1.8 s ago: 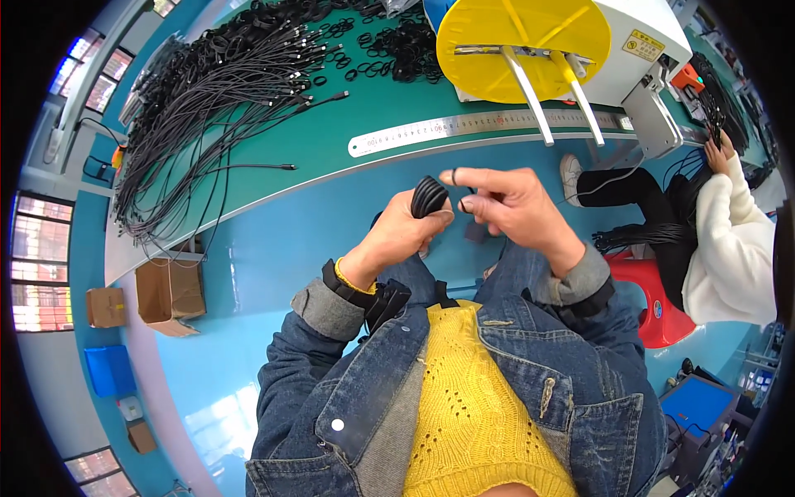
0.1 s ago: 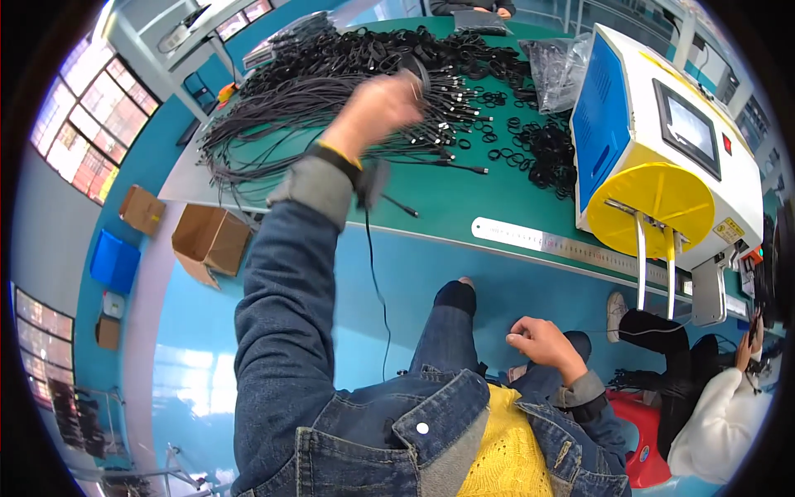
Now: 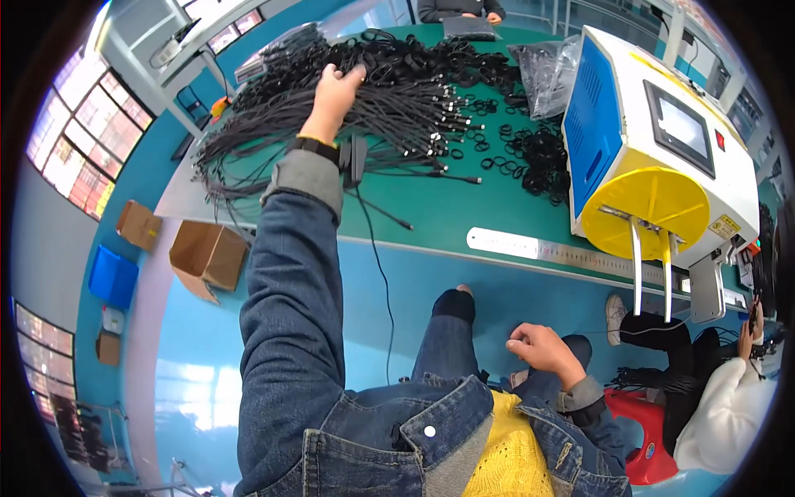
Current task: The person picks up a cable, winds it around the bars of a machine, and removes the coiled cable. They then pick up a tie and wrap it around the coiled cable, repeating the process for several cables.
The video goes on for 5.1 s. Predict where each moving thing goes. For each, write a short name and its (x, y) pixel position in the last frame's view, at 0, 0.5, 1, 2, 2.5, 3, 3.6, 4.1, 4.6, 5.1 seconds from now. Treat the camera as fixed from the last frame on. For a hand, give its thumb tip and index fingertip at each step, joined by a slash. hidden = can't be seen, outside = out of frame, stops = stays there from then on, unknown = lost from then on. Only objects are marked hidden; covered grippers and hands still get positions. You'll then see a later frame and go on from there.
black cable: hidden (412, 151) (520, 293) (589, 231) (551, 255) (639, 263) (658, 271) (644, 268) (645, 277) (649, 317)
left hand: (379, 85)/(368, 68) (428, 141)/(428, 140) (591, 324)/(600, 312) (623, 239)/(629, 228) (611, 247)/(617, 234) (606, 274)/(616, 259) (648, 290)/(663, 272) (631, 283)/(639, 227) (641, 287)/(640, 270) (641, 329)/(630, 315)
right hand: (512, 346)/(517, 342) (528, 336)/(532, 324) (627, 349)/(642, 332) (639, 319)/(636, 318) unknown

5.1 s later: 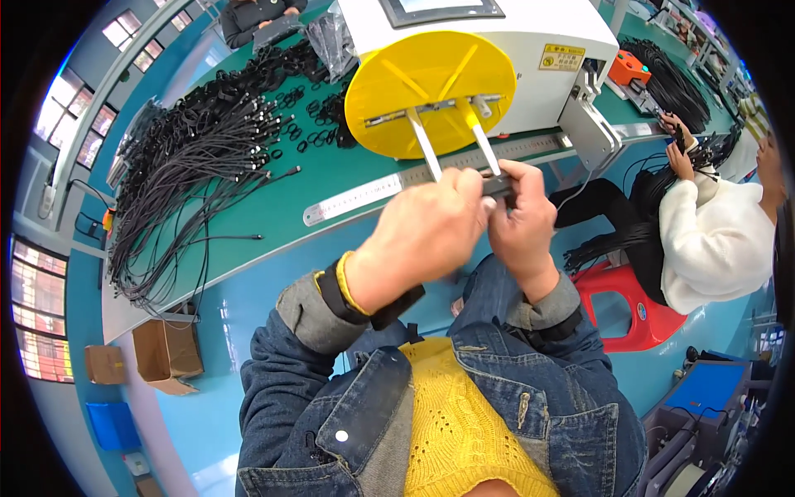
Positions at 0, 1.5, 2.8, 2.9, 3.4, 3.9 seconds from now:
black cable: (492, 188) (399, 295) (401, 292) (402, 288) (406, 294) (399, 286)
left hand: (484, 206)/(463, 198) (399, 300)/(422, 309) (413, 317)/(413, 311) (416, 308)/(413, 310) (416, 316)/(412, 314) (387, 274)/(401, 284)
right hand: (484, 187)/(502, 165) (407, 295)/(394, 289) (401, 295)/(402, 280) (399, 291)/(402, 280) (408, 295)/(399, 283) (416, 275)/(407, 261)

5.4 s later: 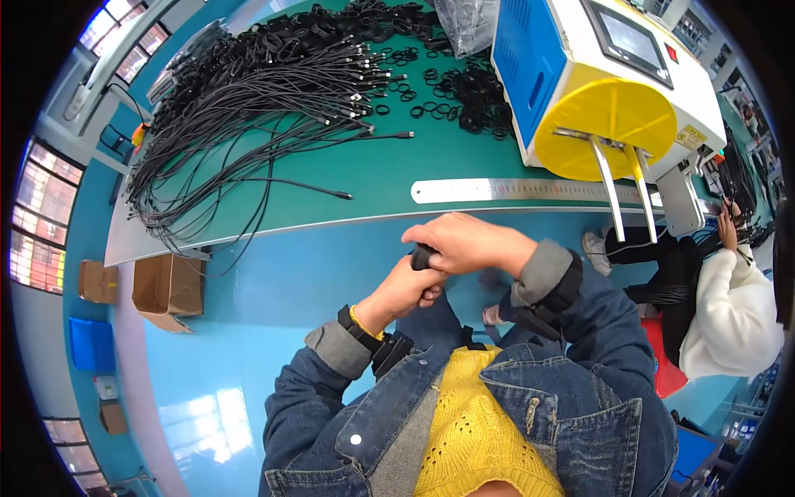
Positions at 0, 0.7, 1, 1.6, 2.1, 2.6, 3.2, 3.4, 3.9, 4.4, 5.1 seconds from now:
black cable: (422, 260) (356, 200) (356, 137) (412, 128) (432, 115) (429, 211) (485, 265) (500, 279) (484, 270) (491, 259) (489, 287)
small black elastic tie: hidden (394, 110) (405, 118) (456, 143) (497, 165) (465, 219) (498, 252) (500, 284) (484, 269) (491, 259) hidden
left hand: (448, 276)/(443, 275) (380, 201)/(377, 207) (378, 128)/(376, 131) (443, 137)/(435, 133) (439, 124)/(433, 120) (457, 222)/(453, 219) (499, 289)/(495, 287) (505, 306)/(501, 300) (480, 242)/(510, 265) (489, 272)/(497, 268) (489, 277)/(503, 285)
right hand: (431, 257)/(412, 242) (396, 114)/(399, 114) (413, 124)/(413, 122) (462, 143)/(462, 149) (500, 162)/(496, 172) (471, 219)/(465, 224) (511, 267)/(495, 235) (511, 290)/(487, 255) (513, 263)/(510, 238) (508, 247)/(513, 244) (496, 276)/(497, 267)

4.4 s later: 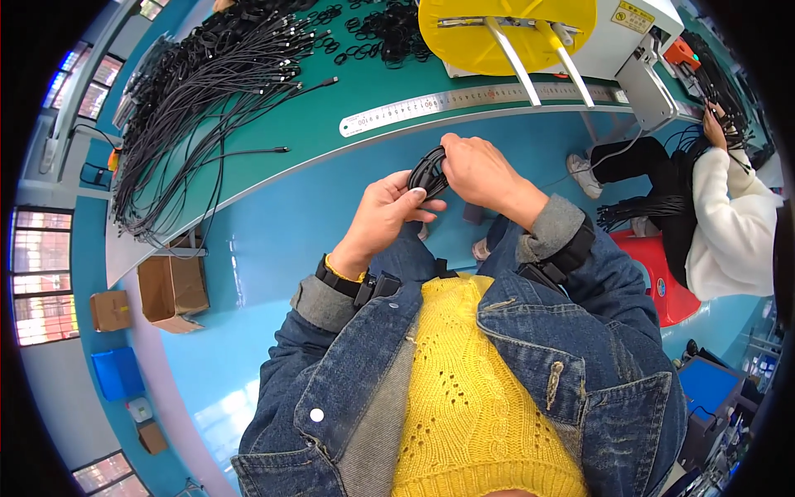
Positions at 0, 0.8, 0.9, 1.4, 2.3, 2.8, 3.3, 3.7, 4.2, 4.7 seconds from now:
black cable: (429, 174) (431, 203) (427, 205) (423, 220) hidden hidden hidden hidden hidden hidden
black cable: hidden hidden hidden hidden hidden hidden hidden hidden (224, 155) (386, 224)
left hand: (423, 186)/(436, 182) (426, 192)/(447, 199) (427, 198)/(443, 204) (446, 234)/(433, 239) (238, 151)/(224, 157) (246, 135)/(231, 137) (238, 115)/(227, 109) (222, 107)/(221, 97) (242, 140)/(238, 133) (489, 223)/(478, 225)
right hand: (447, 160)/(453, 156) (439, 191)/(438, 182) (436, 195)/(431, 186) (431, 219)/(422, 205) (439, 227)/(434, 213) (448, 230)/(443, 218) (457, 231)/(453, 220) (450, 222)/(448, 212) (443, 207)/(438, 197) (551, 185)/(547, 165)

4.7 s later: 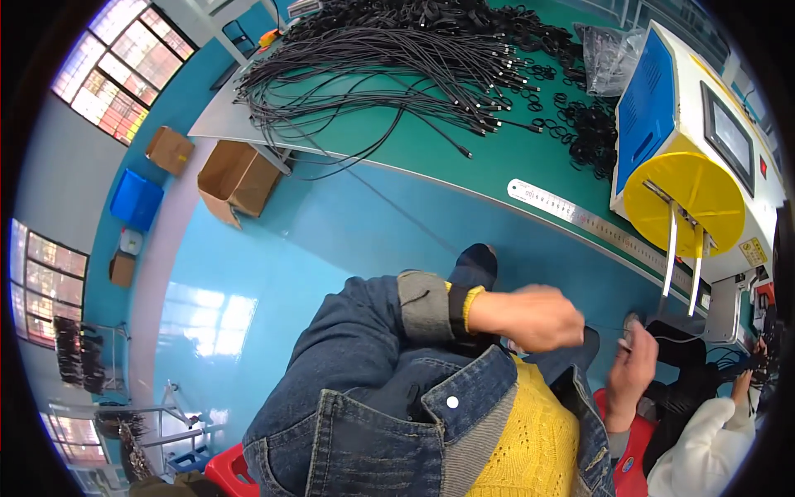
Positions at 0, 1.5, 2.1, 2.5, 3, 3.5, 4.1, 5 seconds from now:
black cable: (497, 288) (460, 109) (626, 299) (668, 255) (676, 229) (673, 214) (676, 219) (686, 266)
left hand: (572, 343)/(563, 339) (145, 44)/(141, 63) (494, 302)/(516, 274) (669, 268)/(670, 257) (674, 234)/(677, 227) (670, 222)/(672, 213) (656, 222)/(660, 211) (669, 263)/(683, 249)
right hand: (625, 343)/(632, 327) (744, 344)/(752, 332) (707, 318)/(718, 308) (705, 284)/(715, 276) (694, 260)/(697, 258) (685, 273)/(686, 273) (630, 342)/(624, 341) (655, 313)/(650, 312)

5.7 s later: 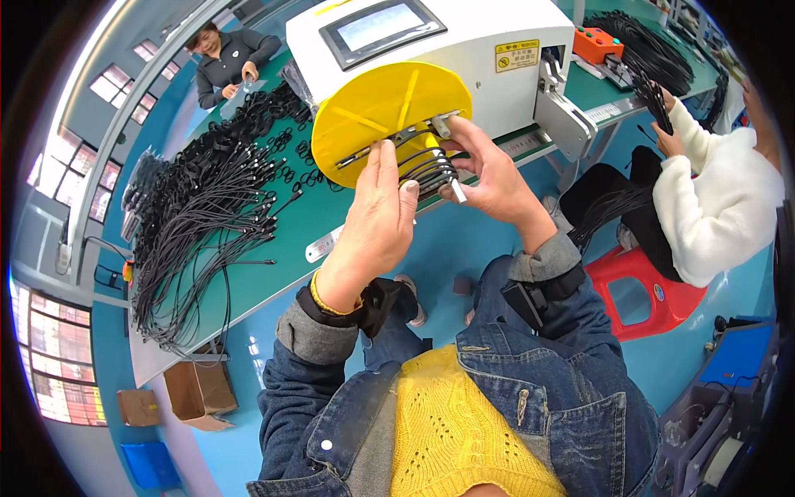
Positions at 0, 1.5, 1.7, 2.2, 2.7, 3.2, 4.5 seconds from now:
black cable: (429, 171) (406, 307) (400, 325) (402, 321) (404, 320) (403, 316) (385, 304)
left hand: (406, 184)/(381, 142) (414, 286)/(430, 300) (419, 313)/(421, 326) (421, 314)/(416, 329) (414, 312)/(418, 331) (399, 307)/(417, 327) (384, 309)/(381, 311)
right hand: (441, 186)/(452, 124) (411, 294)/(409, 282) (416, 308)/(412, 296) (407, 306)/(406, 297) (403, 313)/(403, 304) (407, 306)/(405, 303) (394, 298)/(387, 292)

